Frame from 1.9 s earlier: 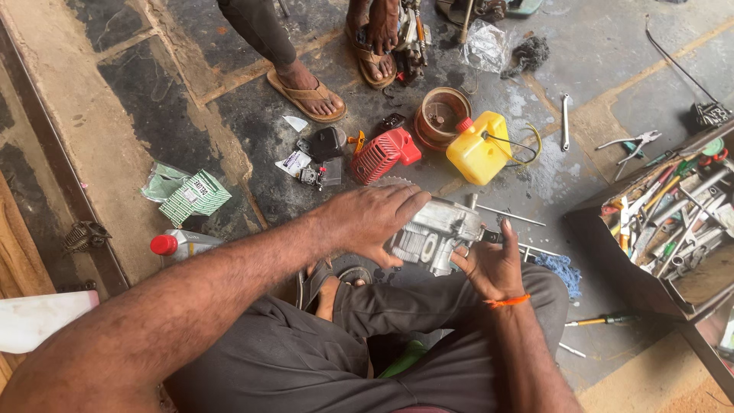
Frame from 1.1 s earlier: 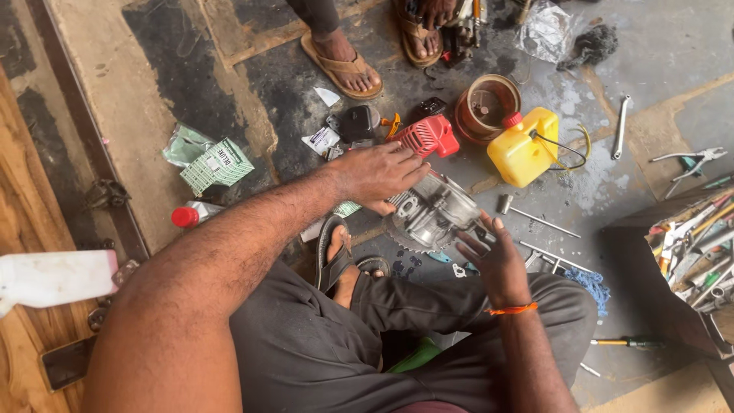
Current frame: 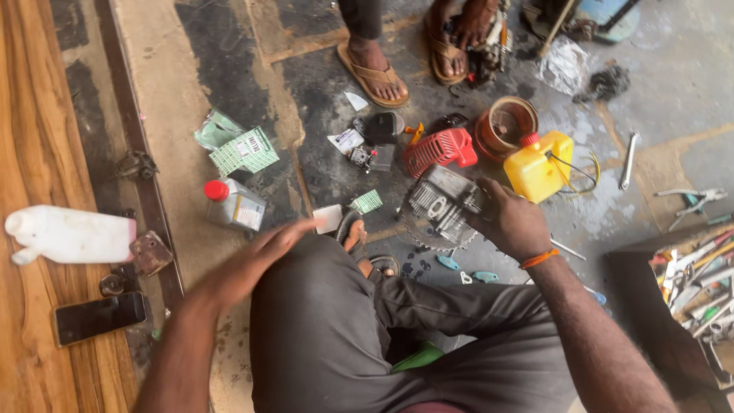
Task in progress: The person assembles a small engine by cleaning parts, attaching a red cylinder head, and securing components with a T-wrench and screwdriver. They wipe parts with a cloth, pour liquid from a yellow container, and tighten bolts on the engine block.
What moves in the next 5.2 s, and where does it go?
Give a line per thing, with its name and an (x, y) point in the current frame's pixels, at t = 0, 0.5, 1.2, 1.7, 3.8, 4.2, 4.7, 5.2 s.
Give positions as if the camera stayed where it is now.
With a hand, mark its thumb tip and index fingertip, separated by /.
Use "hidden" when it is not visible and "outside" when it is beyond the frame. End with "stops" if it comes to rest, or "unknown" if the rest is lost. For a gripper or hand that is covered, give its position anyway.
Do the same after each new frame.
silver metal engine block: (447, 204) (447, 204) (431, 217) (474, 198) stops
small metal engine cover: hidden hidden hidden hidden (446, 120) (577, 217) hidden hidden
blue cleaning rag: (595, 296) (595, 296) (595, 296) (595, 296) (595, 296) (643, 299) (590, 238) (587, 260)
left hand: (296, 240)/(315, 208) (256, 345)/(244, 269) (280, 367)/(275, 271) (320, 368)/(332, 329) (471, 110)/(475, 102) (587, 174)/(607, 197) (588, 215)/(597, 216) (594, 231)/(586, 233)
right hand: (464, 219)/(478, 178) (491, 198)/(479, 203) (475, 219)/(469, 217) (510, 249)/(509, 237) (586, 326)/(629, 327) (656, 306)/(645, 297) (568, 266)/(599, 246) (540, 282)/(564, 260)

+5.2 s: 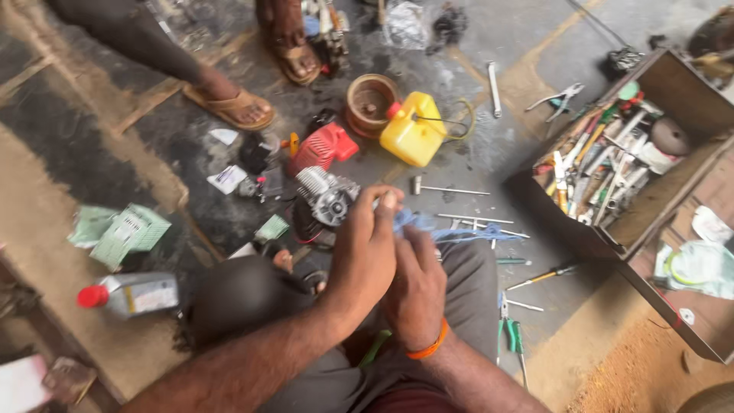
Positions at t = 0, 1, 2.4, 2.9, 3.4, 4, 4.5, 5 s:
small metal engine cover: hidden (317, 235) (330, 220) (349, 224) (357, 224) (368, 225) (374, 254) (368, 254)
blue cleaning rag: (419, 225) (520, 245) (414, 239) (364, 253) (392, 229) (429, 244) (408, 251) (411, 253)
left hand: (389, 205)/(396, 205) (308, 203)/(335, 197) (298, 194)/(330, 182) (337, 205)/(353, 190) (359, 211)/(370, 186) (351, 205)/(371, 190) (370, 223)/(393, 209) (370, 223)/(386, 209)
right hand: (380, 266)/(386, 239) (534, 233)/(527, 237) (396, 223)/(397, 218) (362, 273)/(363, 239) (380, 242)/(381, 221) (415, 228)/(415, 216) (382, 250)/(380, 223) (391, 247)/(382, 226)

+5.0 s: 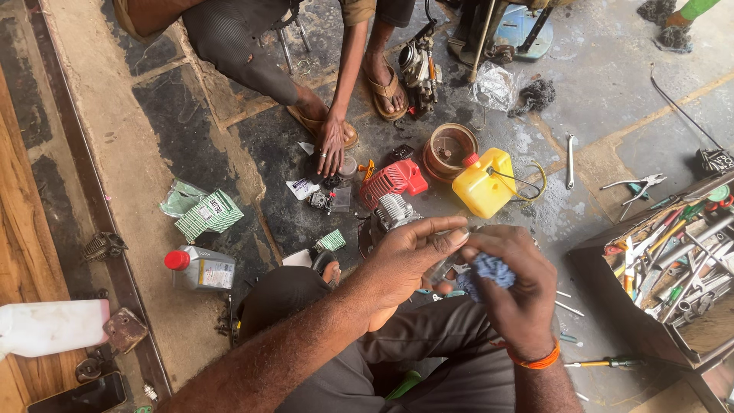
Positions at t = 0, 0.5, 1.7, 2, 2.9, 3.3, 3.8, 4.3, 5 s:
small metal engine cover: (445, 264) (445, 260) (442, 242) hidden hidden hidden (520, 328) (462, 346) (475, 296)
blue cleaning rag: (489, 272) (495, 272) (459, 281) (464, 237) (461, 204) (453, 212) (560, 311) (510, 304) (535, 333)
left hand: (458, 234)/(467, 227) (456, 232)/(462, 226) (437, 216)/(462, 228) (431, 212)/(458, 211) (441, 205)/(465, 203) (429, 204)/(460, 208) (453, 224)/(478, 250) (478, 267)/(497, 325) (478, 299)/(497, 287)
right hand: (469, 262)/(468, 240) (470, 255)/(471, 243) (450, 290)/(451, 259) (476, 261)/(491, 219) (462, 224)/(469, 208) (449, 230)/(457, 209) (567, 285)/(541, 267) (540, 281)/(511, 269) (518, 332)/(530, 327)

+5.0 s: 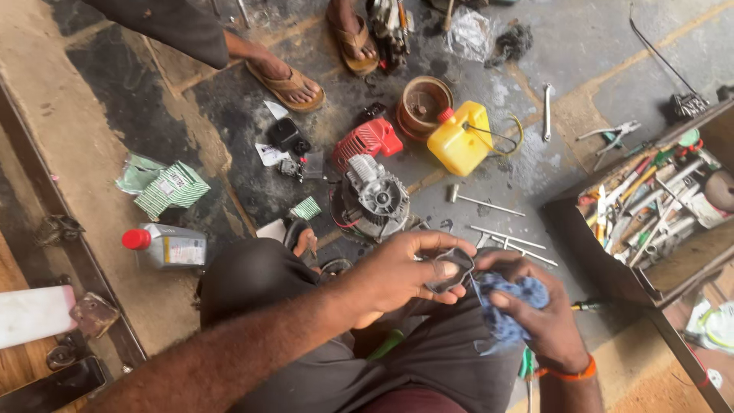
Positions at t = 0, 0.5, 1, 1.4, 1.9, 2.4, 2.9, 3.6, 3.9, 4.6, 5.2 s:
silver metal engine block: (374, 195) (374, 195) (374, 195) (374, 195) (374, 195) (374, 195) (348, 193) (352, 191) (351, 191) (341, 192) (344, 190)
small metal engine cover: (451, 270) (450, 268) (450, 263) (436, 235) (407, 173) (407, 188) hidden hidden hidden hidden hidden
blue cleaning rag: (510, 303) (500, 313) (482, 307) (548, 272) hidden hidden hidden hidden hidden hidden hidden
left hand: (454, 273)/(473, 259) (445, 256)/(464, 261) (448, 255)/(459, 263) (435, 236)/(448, 223) (412, 167)/(404, 179) (414, 180)/(400, 178) (383, 134)/(362, 126) (390, 135)/(371, 134) (394, 135)/(370, 131) (394, 135)/(369, 127) (392, 134)/(373, 132)
right hand: (493, 303)/(505, 297) (474, 298)/(476, 284) (464, 304)/(465, 282) (556, 256)/(563, 253) (526, 257)/(540, 241) (400, 203)/(396, 166) (402, 207)/(393, 183) (404, 208)/(394, 183) (401, 209)/(392, 182) (401, 183)/(391, 164) (433, 184)/(431, 178)

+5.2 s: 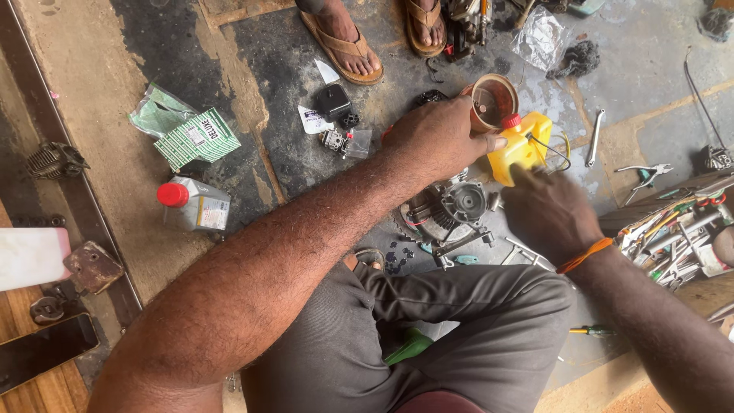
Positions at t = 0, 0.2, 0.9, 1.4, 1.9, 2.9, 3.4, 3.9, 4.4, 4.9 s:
silver metal engine block: (454, 202) (456, 202) (453, 204) (455, 205) (458, 206) (451, 207) (449, 210) (453, 202) (492, 210) (558, 203)
left hand: (505, 144)/(469, 131) (508, 146)/(467, 131) (511, 147)/(474, 125) (508, 152)/(474, 133) (511, 152)/(473, 128) (510, 158)/(472, 134) (512, 160)/(473, 134) (499, 155)/(467, 135) (502, 141)/(450, 106) (519, 194)/(512, 176)
right hand: (512, 203)/(507, 195) (500, 205)/(478, 178) (496, 218)/(470, 172) (465, 220)/(464, 180) (474, 209)/(481, 180) (474, 211)/(466, 189) (479, 219)/(458, 186) (436, 218)/(480, 168) (475, 238)/(513, 198) (514, 245)/(597, 210)

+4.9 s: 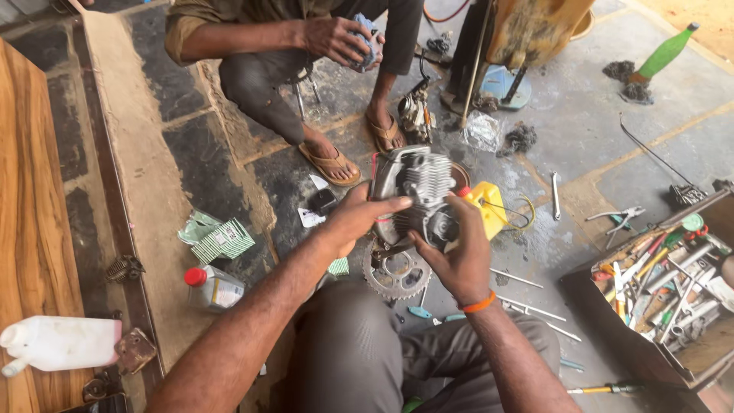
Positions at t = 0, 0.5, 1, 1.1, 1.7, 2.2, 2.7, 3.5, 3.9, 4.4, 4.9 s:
silver metal engine block: (415, 195) (398, 217) (387, 223) (388, 224) (399, 234) (371, 227) (377, 229) (393, 235) (389, 236) (388, 233) (391, 242)
steel T-handle wrench: (529, 307) (529, 307) (529, 307) (529, 307) (529, 307) (529, 307) (529, 307) (603, 259) (499, 237) (547, 224) (490, 225)
left hand: (403, 200)/(407, 192) (385, 228)/(386, 222) (376, 242)/(373, 232) (377, 245)/(370, 230) (384, 256)/(379, 230) (361, 255)/(360, 247) (366, 257)/(368, 245) (377, 259)/(375, 229) stops
right hand: (412, 236)/(450, 196) (422, 263)/(434, 229) (410, 256)/(426, 239) (410, 255)/(426, 244) (433, 247)/(424, 272) (466, 287)/(490, 268) (517, 316)/(519, 313) (598, 257)/(602, 255) (535, 302)/(522, 303) (527, 297)/(527, 288) (534, 296)/(532, 283)

